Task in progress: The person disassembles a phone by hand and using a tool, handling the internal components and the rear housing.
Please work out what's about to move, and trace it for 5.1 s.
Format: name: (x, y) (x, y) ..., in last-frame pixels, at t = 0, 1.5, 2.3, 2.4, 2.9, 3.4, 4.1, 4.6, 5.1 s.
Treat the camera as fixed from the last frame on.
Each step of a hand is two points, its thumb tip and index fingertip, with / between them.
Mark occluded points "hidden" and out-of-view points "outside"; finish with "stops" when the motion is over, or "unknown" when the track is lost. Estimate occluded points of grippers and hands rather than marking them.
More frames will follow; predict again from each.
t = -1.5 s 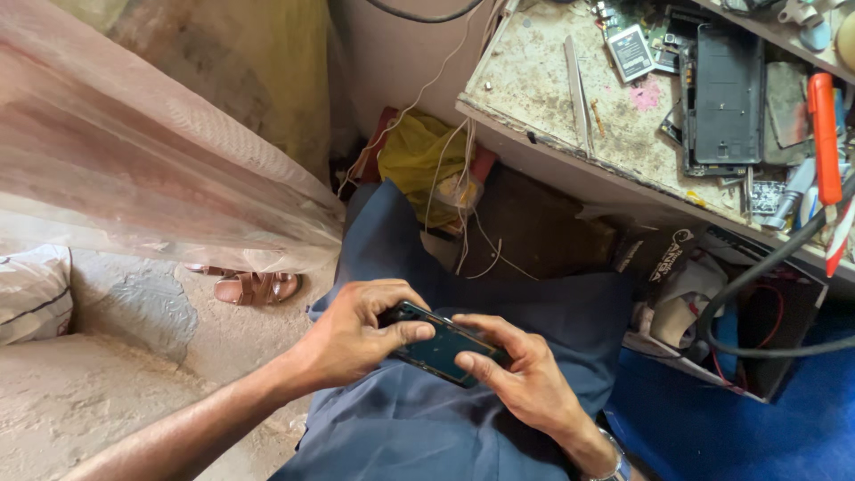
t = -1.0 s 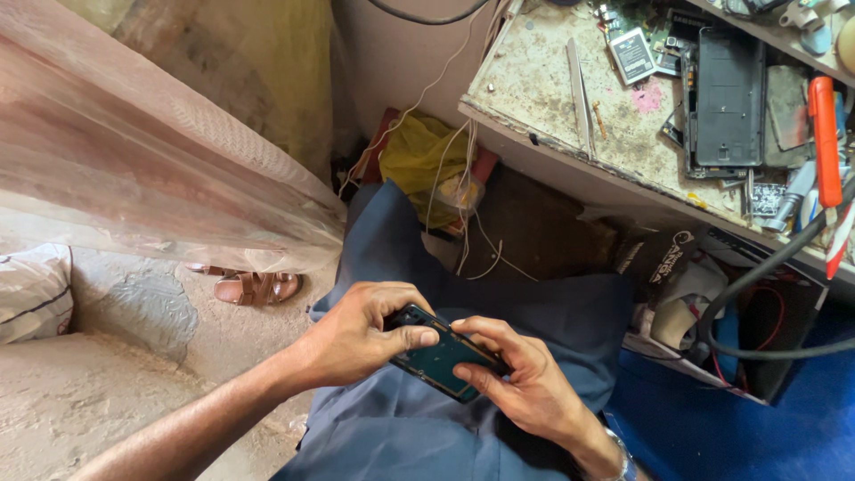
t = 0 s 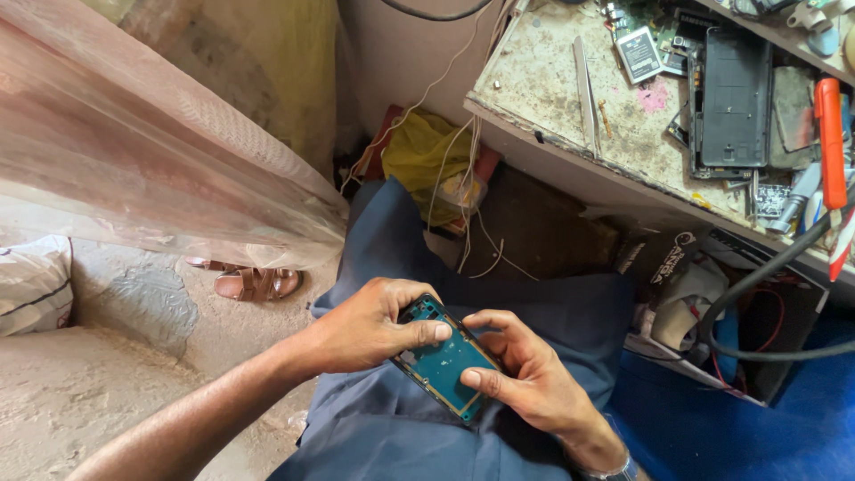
teal circuit board: (445, 362) (445, 355) (462, 331) (461, 331) (454, 330) (462, 312) (460, 309) (464, 308) (467, 307)
black phone housing frame: (446, 359) (446, 353) (462, 325) (462, 326) (454, 327) (462, 311) (460, 307) (464, 307) (467, 306)
left hand: (446, 330)/(441, 332) (450, 322)/(443, 327) (438, 328)/(453, 313) (434, 328)/(452, 316) (444, 313)/(431, 258) (446, 307)/(449, 294) (444, 304)/(447, 293) (448, 304)/(451, 289) (451, 302)/(455, 290)
right hand: (469, 377)/(464, 325) (469, 371)/(465, 319) (487, 341)/(490, 321) (488, 341)/(490, 321) (477, 348)/(472, 326) (483, 331)/(476, 309) (484, 332)/(493, 293) (486, 330)/(496, 291) (488, 332)/(501, 292)

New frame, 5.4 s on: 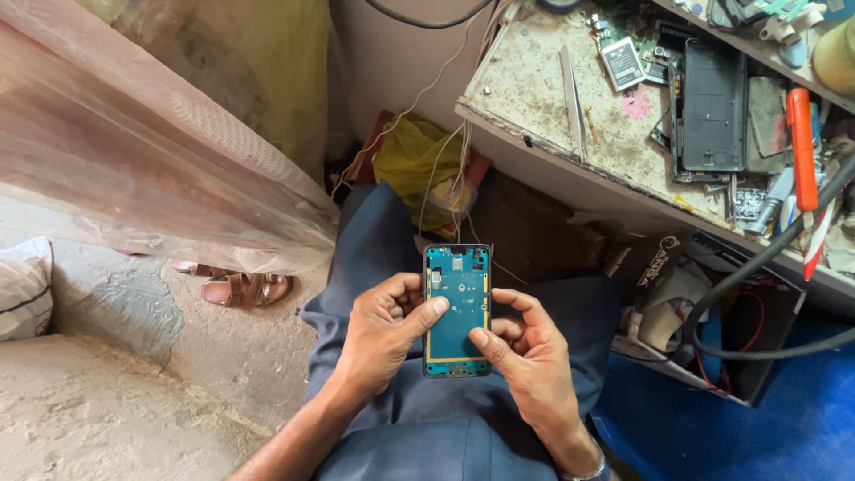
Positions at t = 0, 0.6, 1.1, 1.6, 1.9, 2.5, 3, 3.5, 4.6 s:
left hand: (440, 301)/(445, 287) (443, 302)/(440, 297) (443, 303)/(440, 298) (452, 303)/(446, 291) (452, 301)/(444, 293) (451, 302)/(442, 297) (443, 328)/(445, 312) (449, 329)/(461, 312) (449, 337)/(451, 324)
right hand: (480, 335)/(491, 295) (483, 334)/(490, 293) (484, 332)/(489, 293) (487, 327)/(484, 290) (487, 325)/(481, 289) (488, 326)/(483, 294) (485, 326)/(492, 292) (468, 350)/(491, 307) (487, 322)/(492, 291)

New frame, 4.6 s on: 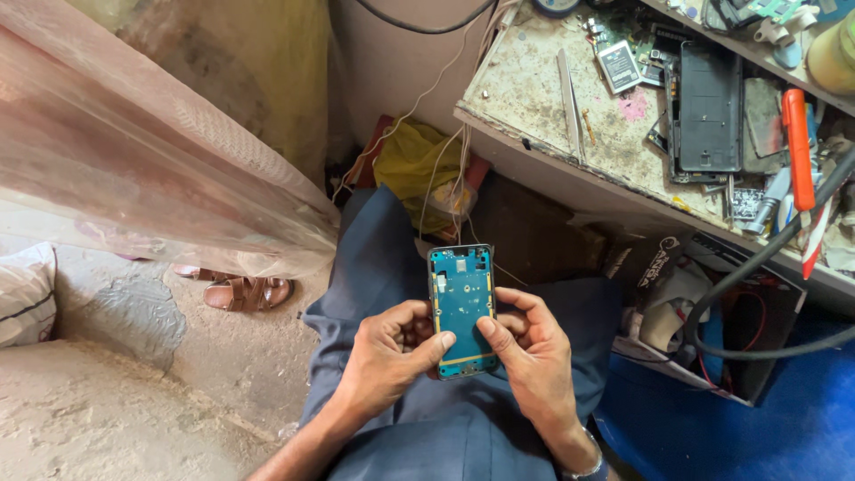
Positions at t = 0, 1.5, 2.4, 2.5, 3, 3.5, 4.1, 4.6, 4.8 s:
teal circuit board: (464, 310) (469, 304) (469, 306) (469, 307) (469, 307) (474, 348) (477, 356) stops
black phone housing frame: (462, 309) (469, 303) (469, 305) (469, 305) (469, 306) (474, 347) (476, 355) stops
left hand: (450, 337)/(452, 324) (452, 336)/(428, 262) (452, 335)/(431, 261) (450, 336)/(430, 262) (450, 337)/(430, 264) (448, 337)/(458, 319) (451, 345)/(462, 325) stops
right hand: (488, 322)/(493, 291) (493, 320)/(501, 290) (494, 322)/(502, 292) (494, 323)/(502, 293) (494, 323)/(503, 291) (503, 319)/(490, 311) (505, 323)/(492, 317) stops

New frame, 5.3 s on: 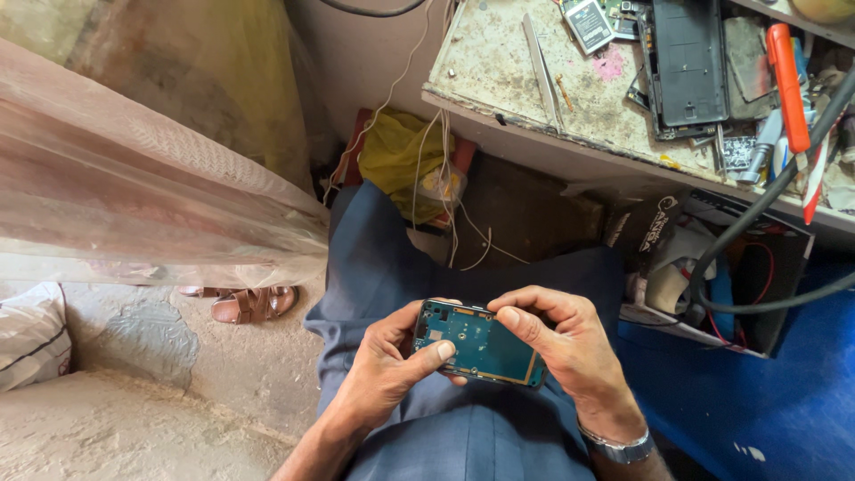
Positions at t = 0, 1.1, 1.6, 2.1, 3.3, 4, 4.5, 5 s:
teal circuit board: (480, 345) (487, 144) (488, 134) (480, 134) stops
black phone housing frame: (478, 343) (487, 143) (487, 133) (479, 133) stops
metal tweezers: (542, 73) (549, 66) (585, 56) (551, 82) (541, 82) stops
left hand: (453, 345)/(463, 316) (453, 131)/(455, 113) (455, 128)/(445, 116) stops
right hand: (505, 313)/(492, 308) (558, 81)/(574, 88) (546, 81)/(564, 48) (494, 81)/(510, 81) (490, 81)/(499, 80) (487, 82)/(498, 83) stops

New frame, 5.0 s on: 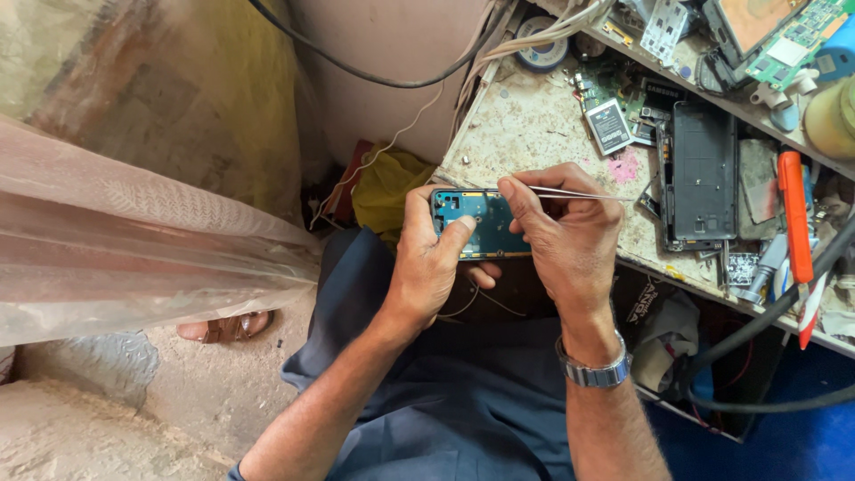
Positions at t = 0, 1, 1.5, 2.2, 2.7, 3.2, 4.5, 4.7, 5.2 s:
teal circuit board: (490, 224) (513, 277) (508, 354) (505, 370) (502, 372) (501, 375) (468, 312) stops
black phone housing frame: (489, 223) (513, 276) (508, 352) (505, 368) (502, 370) (501, 373) (468, 310) stops
metal tweezers: (558, 194) (610, 239) (586, 313) (582, 327) (580, 329) (572, 333) (540, 317) (541, 318) (543, 323)
left hand: (466, 217)/(455, 195) (480, 268)/(469, 232) (480, 346)/(479, 298) (477, 362)/(479, 312) (475, 366)/(478, 316) (476, 367)/(478, 318) (468, 324)/(476, 312) (466, 334)/(473, 320) (458, 335)/(465, 331)
right hand: (503, 183)/(513, 180) (584, 227)/(572, 217) (524, 336)/(521, 309) (523, 350)/(514, 322) (524, 355)/(516, 323) (520, 355)/(515, 329) (502, 332)/(495, 329) stops

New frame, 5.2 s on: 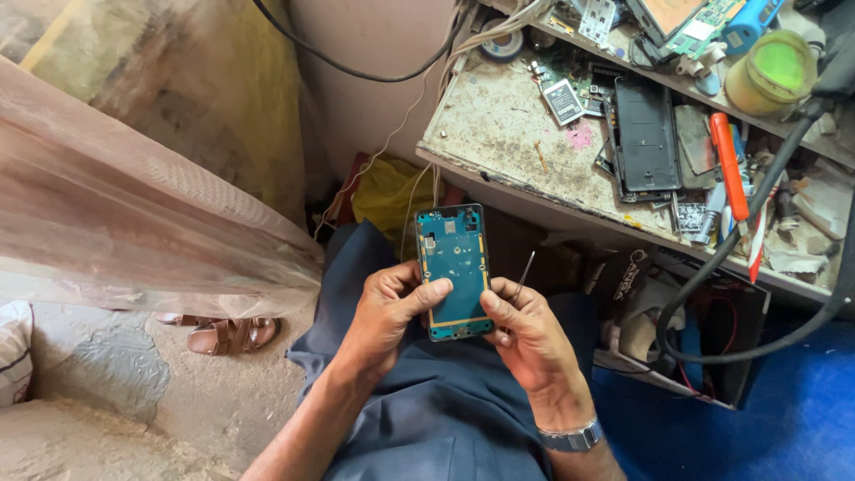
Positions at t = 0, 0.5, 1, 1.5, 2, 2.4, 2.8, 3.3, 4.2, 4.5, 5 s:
teal circuit board: (454, 271) (456, 275) (462, 291) (462, 294) (456, 293) (452, 297) (434, 283) (428, 280) (425, 284) (423, 285) (553, 211)
black phone housing frame: (454, 270) (456, 274) (462, 288) (462, 291) (456, 291) (452, 295) (433, 281) (426, 279) stops
metal tweezers: (522, 277) (512, 278) (516, 289) (511, 289) (511, 288) (512, 287) (488, 309) (475, 319) (479, 307) (474, 309) (596, 242)
left hand: (445, 284)/(452, 284) (433, 277)/(442, 285) (431, 291)/(435, 303) (420, 293)/(443, 299) (408, 290)/(451, 283) (388, 265)/(452, 254) (360, 244)/(420, 215) (355, 245)/(407, 212) (350, 249)/(404, 212) (347, 245)/(402, 210) (346, 236)/(402, 209)
right hand: (488, 293)/(480, 291) (478, 302)/(470, 294) (492, 307)/(464, 302) (505, 307)/(472, 306) (502, 298)/(469, 300) (500, 289)/(485, 314) (438, 348)/(480, 291) (434, 341)/(478, 293) (440, 345)/(469, 292) (435, 345)/(474, 297) (547, 268)/(589, 243)

